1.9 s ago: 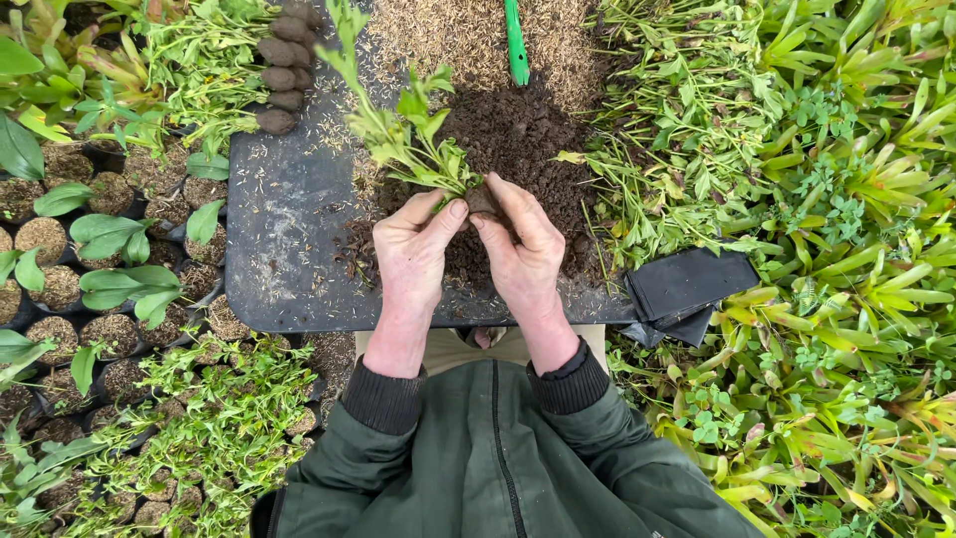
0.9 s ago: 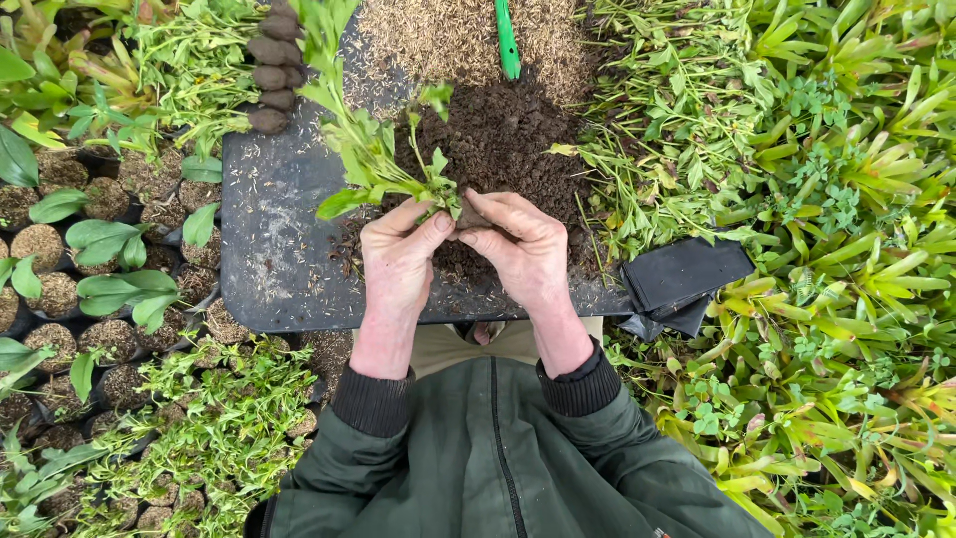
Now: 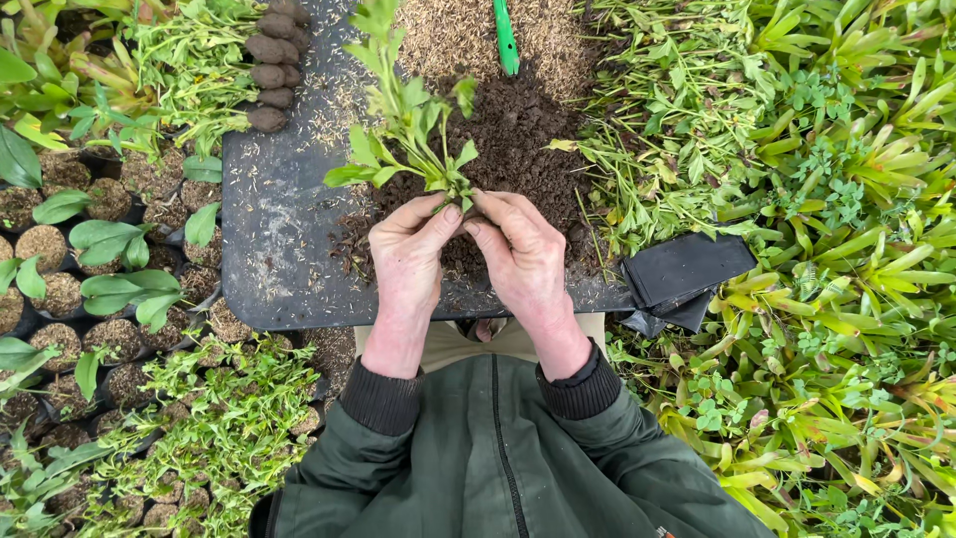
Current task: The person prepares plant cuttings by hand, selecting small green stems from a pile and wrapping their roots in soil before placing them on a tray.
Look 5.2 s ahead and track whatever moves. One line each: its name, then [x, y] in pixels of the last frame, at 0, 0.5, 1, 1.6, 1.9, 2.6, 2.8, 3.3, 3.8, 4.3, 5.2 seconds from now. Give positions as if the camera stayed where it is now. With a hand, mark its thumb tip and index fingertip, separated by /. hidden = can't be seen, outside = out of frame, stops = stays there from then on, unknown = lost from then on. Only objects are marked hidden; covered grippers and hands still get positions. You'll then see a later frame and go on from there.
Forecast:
bunch of green cuttings with a soil root ball: [421, 154] [418, 156] [408, 177] [401, 189] [393, 193] [404, 197] [410, 193] [408, 181] [398, 179] [394, 176] [391, 184]
left hand: [455, 211]/[447, 198] [453, 211]/[455, 201] [452, 220]/[457, 206] [444, 223]/[449, 211] [437, 225]/[442, 211] [449, 233]/[454, 214] [451, 229]/[457, 209] [438, 209]/[460, 201] [444, 215]/[458, 199] [439, 214]/[452, 212] [438, 203]/[457, 213]
right hand: [471, 220]/[473, 192] [469, 223]/[480, 189] [462, 236]/[471, 209] [465, 247]/[463, 218] [462, 257]/[468, 211] [467, 248]/[467, 223] [468, 243]/[468, 222] [455, 246]/[469, 208] [458, 240]/[451, 223] [453, 231]/[451, 219] [449, 238]/[457, 206]

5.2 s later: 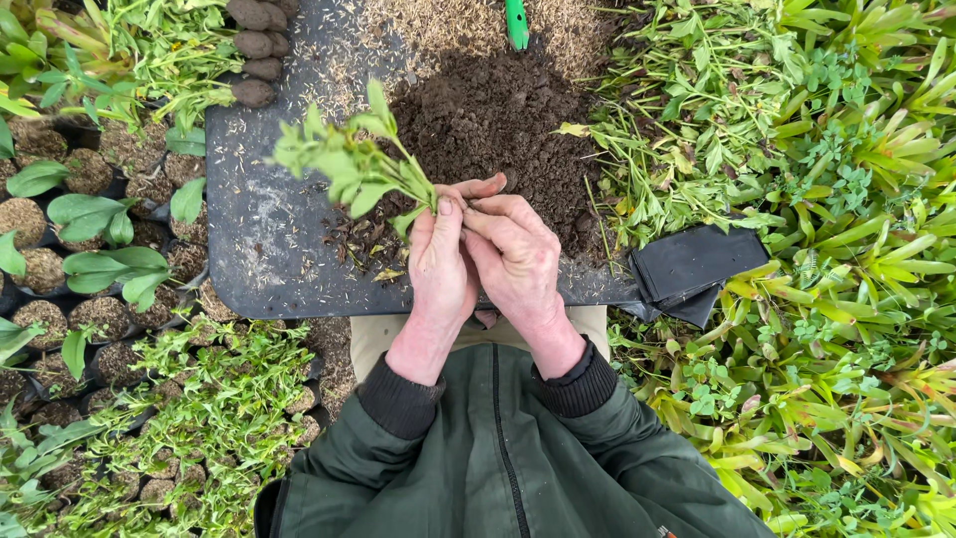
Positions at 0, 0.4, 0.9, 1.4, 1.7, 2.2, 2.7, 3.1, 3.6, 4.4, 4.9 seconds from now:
bunch of green cuttings with a soil root ball: [391, 175] [401, 171] [404, 174] [407, 175] [406, 169] [409, 170] [416, 169] [410, 163] [404, 119] [413, 97] [399, 103]
left hand: [443, 196]/[463, 207] [426, 184]/[448, 191] [446, 196]/[464, 208] [455, 209]/[473, 222] [454, 207]/[482, 185] [434, 211]/[476, 187] [414, 204]/[479, 202] [445, 212]/[485, 181] [457, 160]/[479, 166] [454, 144]/[494, 142] [447, 147]/[482, 158]
right hand: [454, 234]/[464, 200] [465, 231]/[463, 205] [465, 235]/[468, 216] [468, 235]/[482, 211] [467, 236]/[476, 203] [463, 232]/[459, 207] [457, 233]/[464, 209] [486, 222]/[479, 197] [470, 200]/[470, 171] [464, 201]/[479, 163] [468, 198]/[484, 170]

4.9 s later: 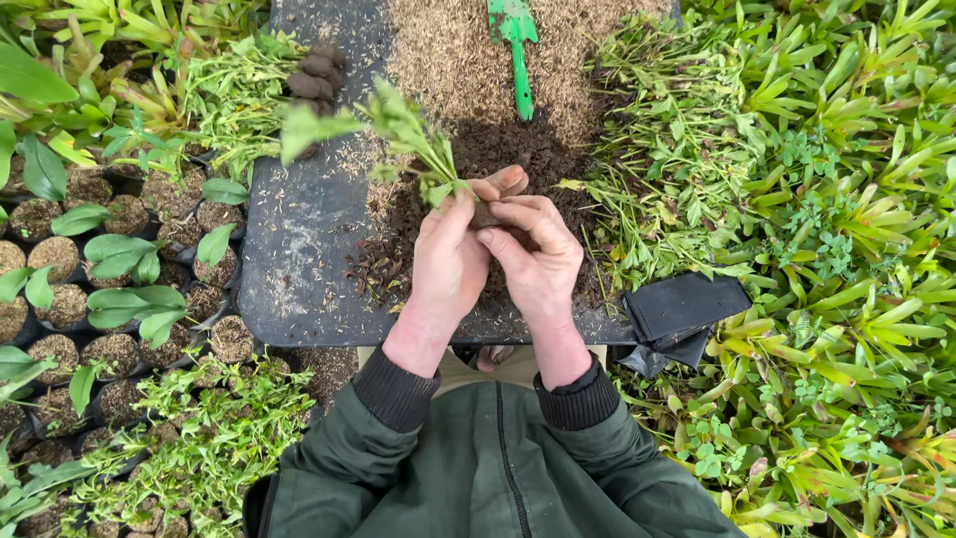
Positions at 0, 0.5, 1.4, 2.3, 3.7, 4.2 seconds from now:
bunch of green cuttings with a soil root ball: [427, 154] [421, 173] [444, 170] [428, 191] [442, 180] [441, 190]
left hand: [464, 188]/[492, 198] [443, 194]/[469, 198] [480, 209]/[497, 195] [488, 218]/[492, 199] [482, 226]/[490, 218] [498, 235]/[504, 214]
right hand: [480, 231]/[494, 209] [473, 232]/[478, 212] [494, 235]/[498, 213] [484, 246]/[506, 205] [506, 253]/[513, 230] [505, 245]/[513, 228]

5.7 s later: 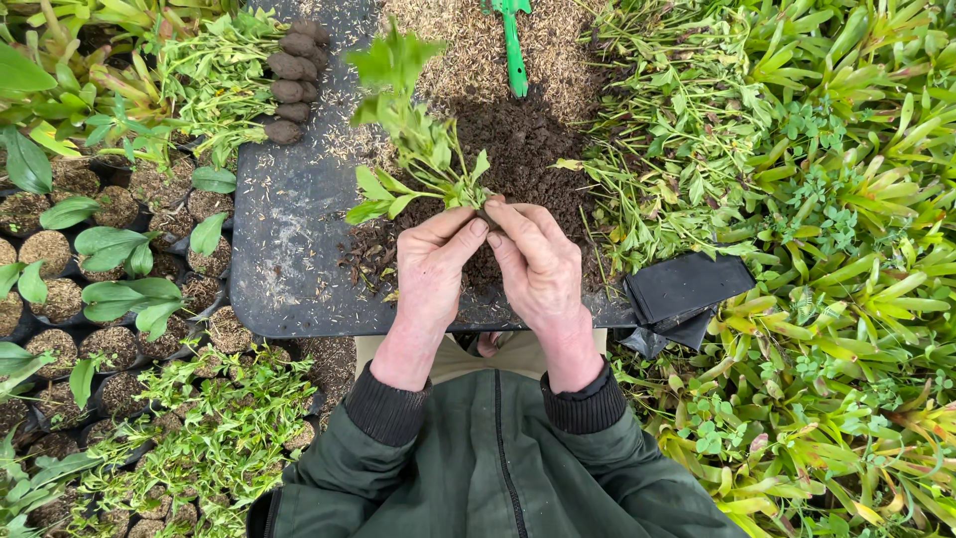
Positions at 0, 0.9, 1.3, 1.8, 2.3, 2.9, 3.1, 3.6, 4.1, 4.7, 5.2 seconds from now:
bunch of green cuttings with a soil root ball: [436, 164] [427, 180] [431, 169] [433, 165] [431, 163] [426, 175] [433, 179] [433, 174] [427, 183] [421, 178] [444, 175]
left hand: [486, 221]/[493, 204] [480, 221]/[491, 206] [460, 216]/[479, 198] [457, 209]/[482, 180] [469, 219]/[477, 199] [465, 227]/[469, 199] [477, 232]/[477, 209] [483, 226]/[483, 203] [479, 223]/[481, 201] [474, 219]/[479, 200] [480, 229]/[482, 210]
right hand: [491, 232]/[485, 203] [476, 242]/[492, 214] [466, 251]/[480, 216] [478, 248]/[495, 200] [484, 239]/[485, 212] [489, 243]/[493, 216] [493, 236]/[494, 223] [492, 233]/[491, 227] [491, 229]/[488, 218] [516, 212]/[506, 199] [488, 233]/[488, 216]

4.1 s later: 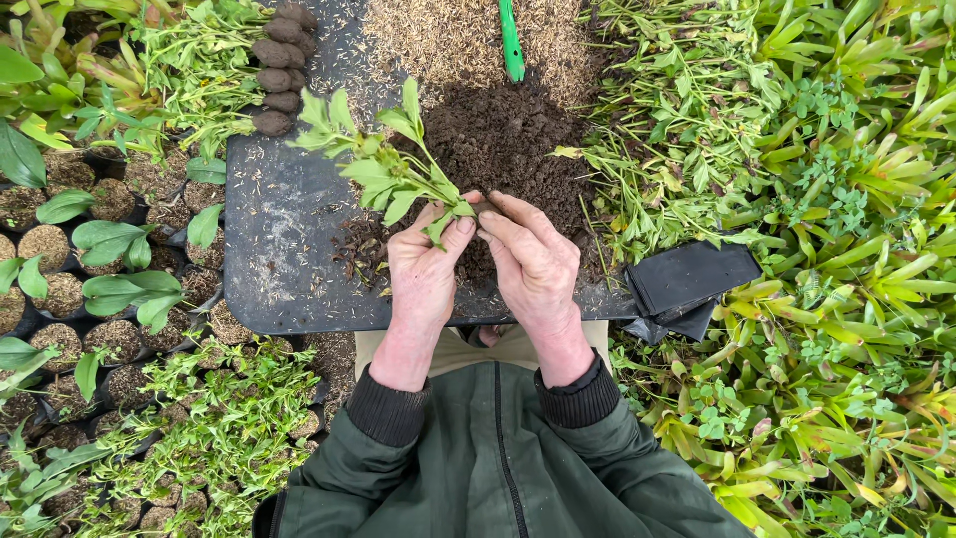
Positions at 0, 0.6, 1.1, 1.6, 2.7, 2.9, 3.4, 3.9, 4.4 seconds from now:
left hand: [472, 218]/[474, 194] [466, 214]/[471, 194] [473, 224]/[475, 204] [465, 218]/[472, 200] [462, 214]/[495, 198] [464, 206]/[498, 190] [454, 192]/[476, 206] [443, 183]/[467, 207] [462, 191]/[490, 192]
right hand: [483, 225]/[480, 214] [509, 207]/[499, 193] [481, 228]/[480, 211] [479, 237]/[473, 213] [478, 234]/[481, 209] [488, 224]/[490, 206] [466, 233]/[469, 212] [472, 236]/[480, 223] [477, 237]/[488, 208]

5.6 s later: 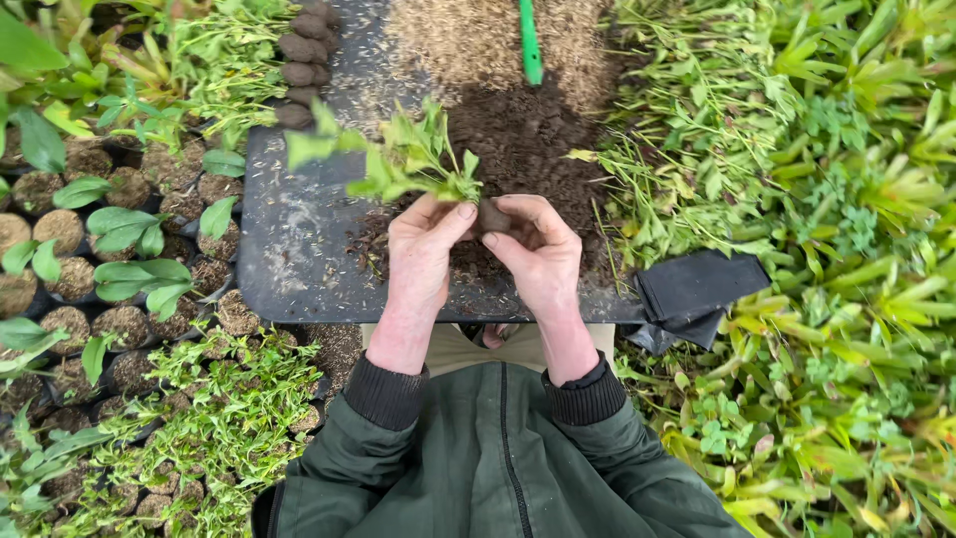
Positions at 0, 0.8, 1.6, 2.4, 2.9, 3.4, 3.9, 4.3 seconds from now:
bunch of green cuttings with a soil root ball: [429, 172] [184, 106] [213, 101] [234, 105] stops
single green cutting with a yellow leaf: [600, 160] [600, 160] [600, 160] [600, 160] [605, 157] [578, 189] [553, 182] [544, 185]
left hand: [472, 206]/[468, 190] [227, 91]/[225, 92] [263, 75]/[264, 85] [317, 160]/[300, 121] [378, 216]/[379, 190] [519, 201]/[526, 188] [520, 237]/[527, 226] [525, 268]/[528, 254]
right hand: [485, 235]/[502, 205] [487, 263]/[491, 223] [512, 270]/[513, 238] [564, 244]/[556, 218] [608, 168]/[610, 163] [602, 189]/[593, 183] [568, 225]/[566, 210] [528, 247]/[532, 235]

